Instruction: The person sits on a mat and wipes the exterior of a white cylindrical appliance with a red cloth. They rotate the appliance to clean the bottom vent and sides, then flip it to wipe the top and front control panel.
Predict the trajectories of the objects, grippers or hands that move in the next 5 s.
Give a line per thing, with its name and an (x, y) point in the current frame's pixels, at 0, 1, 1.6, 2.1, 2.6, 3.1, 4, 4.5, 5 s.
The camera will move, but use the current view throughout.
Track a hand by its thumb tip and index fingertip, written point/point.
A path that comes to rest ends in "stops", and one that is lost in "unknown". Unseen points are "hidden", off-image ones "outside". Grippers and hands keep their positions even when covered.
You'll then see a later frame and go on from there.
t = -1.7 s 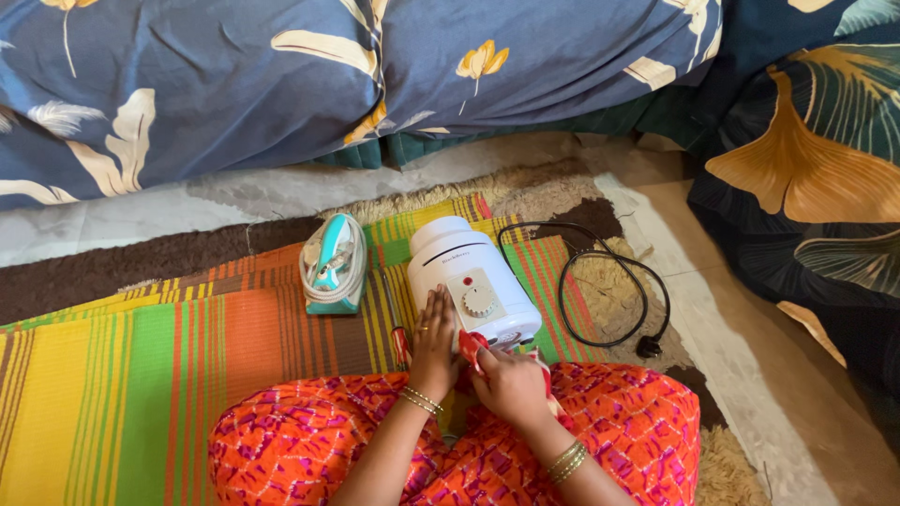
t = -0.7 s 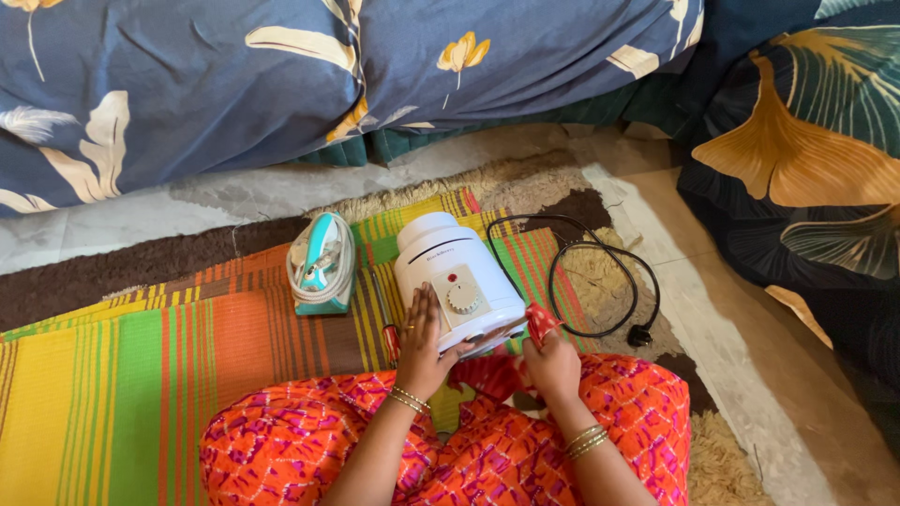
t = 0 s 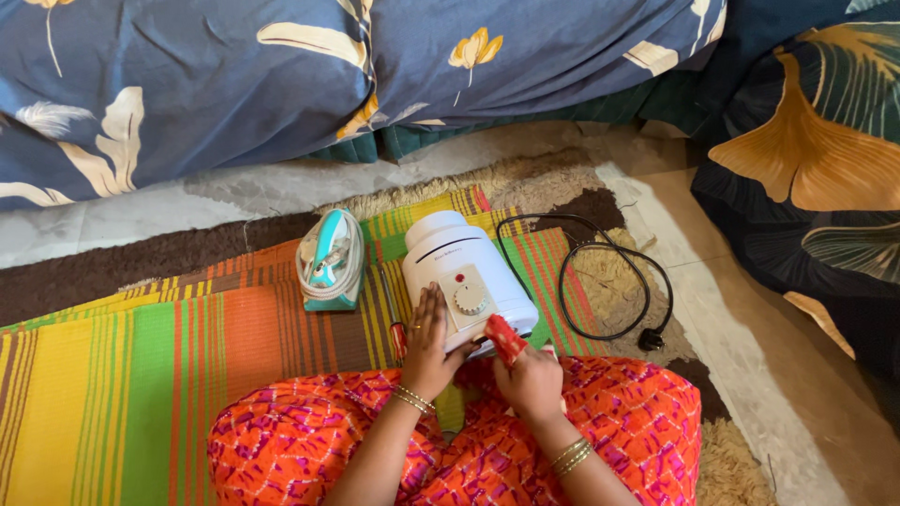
white mixer grinder base: (467, 278) (447, 301) (442, 295) (449, 323) (451, 349) (478, 359) (447, 326) (462, 316) (460, 309)
red cloth: (506, 340) (520, 341) (467, 308) (466, 359) (498, 399) (584, 319) (535, 341) (526, 341) (547, 352)
left hand: (473, 345)/(438, 290) (417, 346)/(401, 290) (391, 321)/(391, 301) (389, 317)/(419, 311) (385, 313)/(402, 298) (409, 322)/(422, 304) (382, 325)/(417, 283) (410, 312)/(419, 276) (516, 370)/(518, 337)
right hand: (498, 355)/(507, 352) (527, 315)/(525, 297) (447, 317)/(463, 293) (453, 369)/(461, 343) (484, 407)/(483, 388) (571, 302)/(568, 307) (517, 331)/(521, 306) (528, 298)/(516, 286) (585, 309)/(574, 296)

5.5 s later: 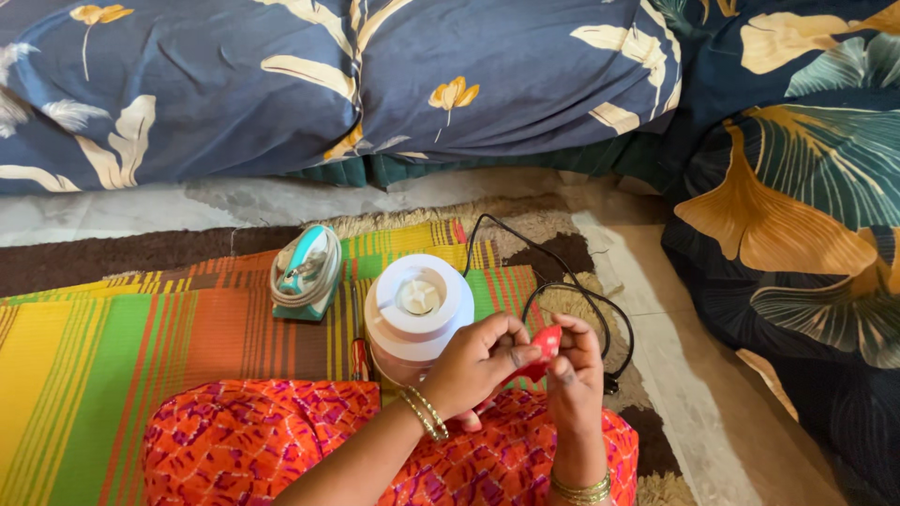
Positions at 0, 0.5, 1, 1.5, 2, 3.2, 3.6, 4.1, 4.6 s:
red cloth: (534, 354) (557, 349) (533, 330) (514, 356) (558, 362) (498, 344) (494, 342) (490, 349) (480, 331)
left hand: (534, 354)/(521, 354) (568, 341)/(556, 333) (504, 333)/(501, 325) (486, 322)/(496, 284) (462, 254)/(419, 219) (473, 296)/(433, 245) (474, 295)/(434, 244) (474, 296)/(433, 246) (465, 285)/(435, 246)
right hand: (554, 356)/(558, 322) (523, 398)/(518, 383) (574, 329)/(543, 281) (560, 314)/(557, 314) (650, 334)/(631, 337) (463, 354)/(480, 320) (463, 357)/(480, 327) (460, 369)/(473, 336) (463, 354)/(473, 329)

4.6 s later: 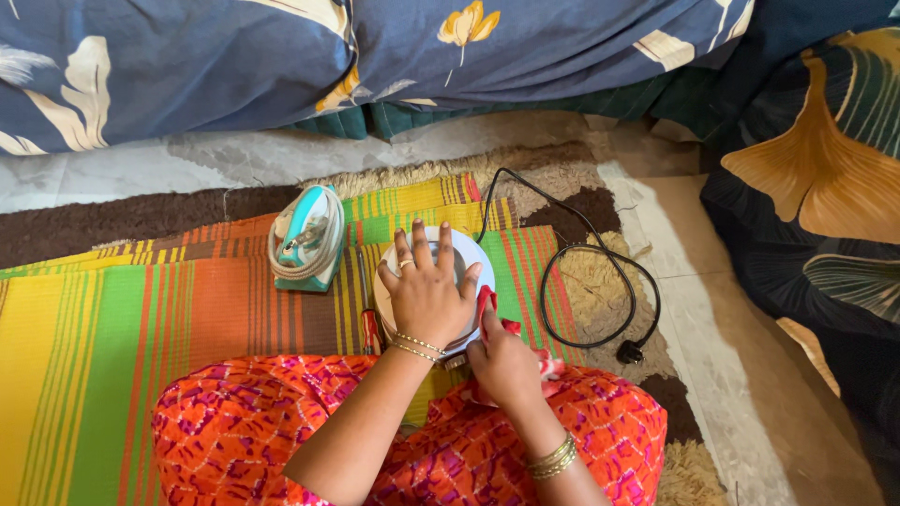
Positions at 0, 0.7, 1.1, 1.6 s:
red cloth: (495, 315) (485, 329) stops
right hand: (476, 341)/(486, 312) (474, 349)/(474, 315) (458, 362)/(466, 325) (467, 358)/(473, 322)

